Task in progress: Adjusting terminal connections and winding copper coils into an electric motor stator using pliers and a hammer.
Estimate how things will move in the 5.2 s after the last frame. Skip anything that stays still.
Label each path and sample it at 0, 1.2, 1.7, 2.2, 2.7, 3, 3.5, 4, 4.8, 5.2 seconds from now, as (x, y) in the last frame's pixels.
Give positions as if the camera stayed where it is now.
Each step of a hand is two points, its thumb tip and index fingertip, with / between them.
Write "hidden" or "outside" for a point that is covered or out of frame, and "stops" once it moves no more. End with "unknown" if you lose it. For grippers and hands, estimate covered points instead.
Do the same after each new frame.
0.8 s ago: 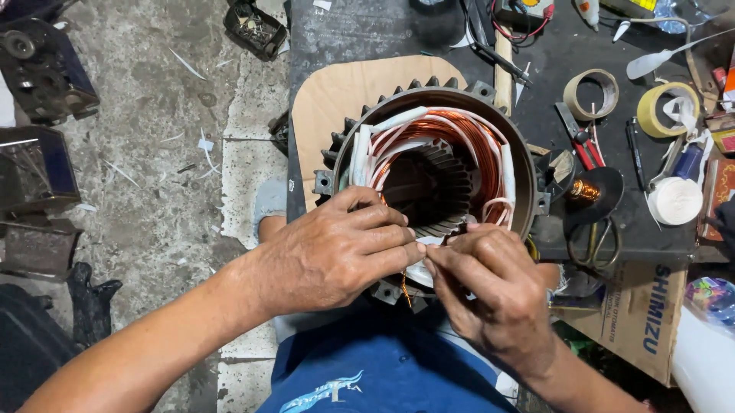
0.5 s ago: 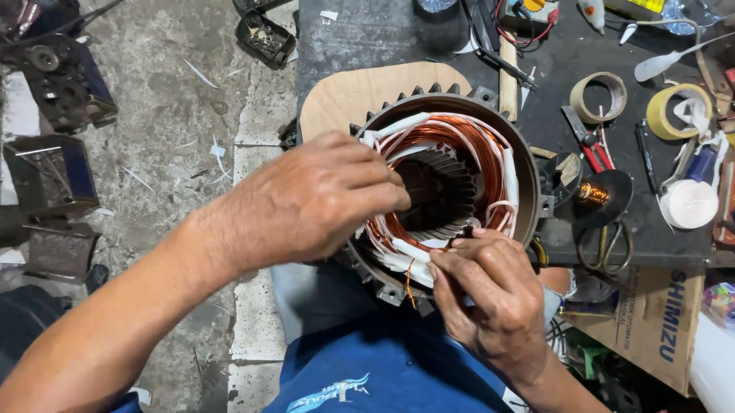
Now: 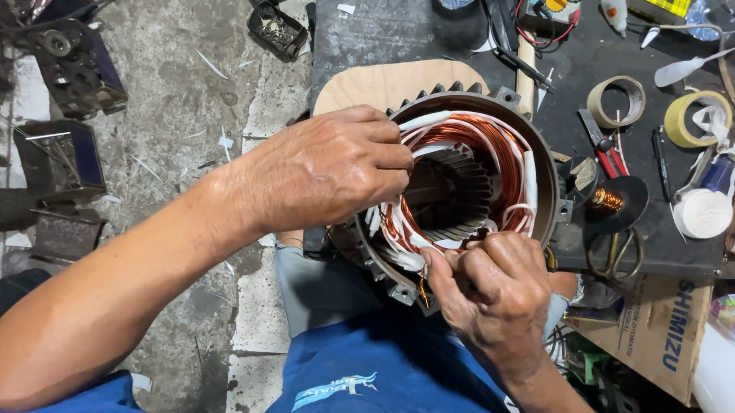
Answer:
electric motor stator with copper windings: (452, 195) (444, 194) (445, 193) (446, 198) (447, 195) (446, 197) (447, 200) (457, 204) (456, 201) (457, 210)
left hand: (396, 184)/(375, 195) (382, 200)/(391, 163) (408, 173)/(397, 148) (426, 246)/(410, 256) (419, 241)/(408, 251) (414, 236)/(399, 250) (422, 243)/(432, 236) (329, 146)/(364, 112) (329, 219)/(338, 174) (477, 284)/(497, 250)
right hand: (426, 246)/(468, 286) (413, 235)/(428, 258) (452, 277)/(441, 239) (464, 274)/(448, 252) (450, 271)/(446, 243) (440, 261)/(442, 246) (496, 278)/(500, 256) (580, 273)/(596, 210) (587, 192)/(569, 148) (474, 306)/(496, 284)

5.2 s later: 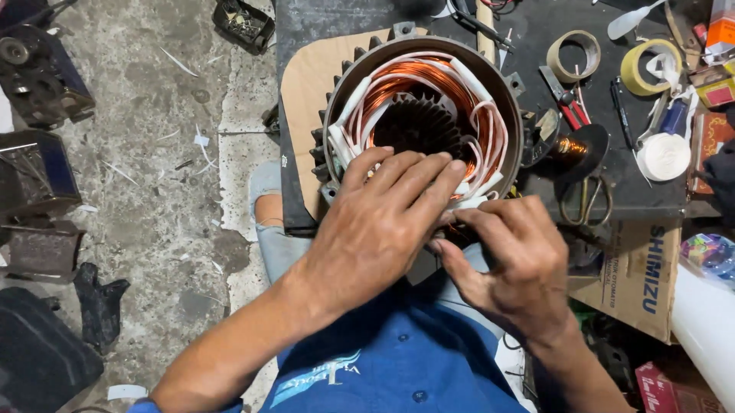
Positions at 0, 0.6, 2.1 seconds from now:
left hand: (442, 206)/(457, 170) (388, 202)/(427, 194) (431, 203)/(430, 215)
right hand: (444, 235)/(463, 213) (454, 213)/(459, 227) (446, 223)/(455, 217)

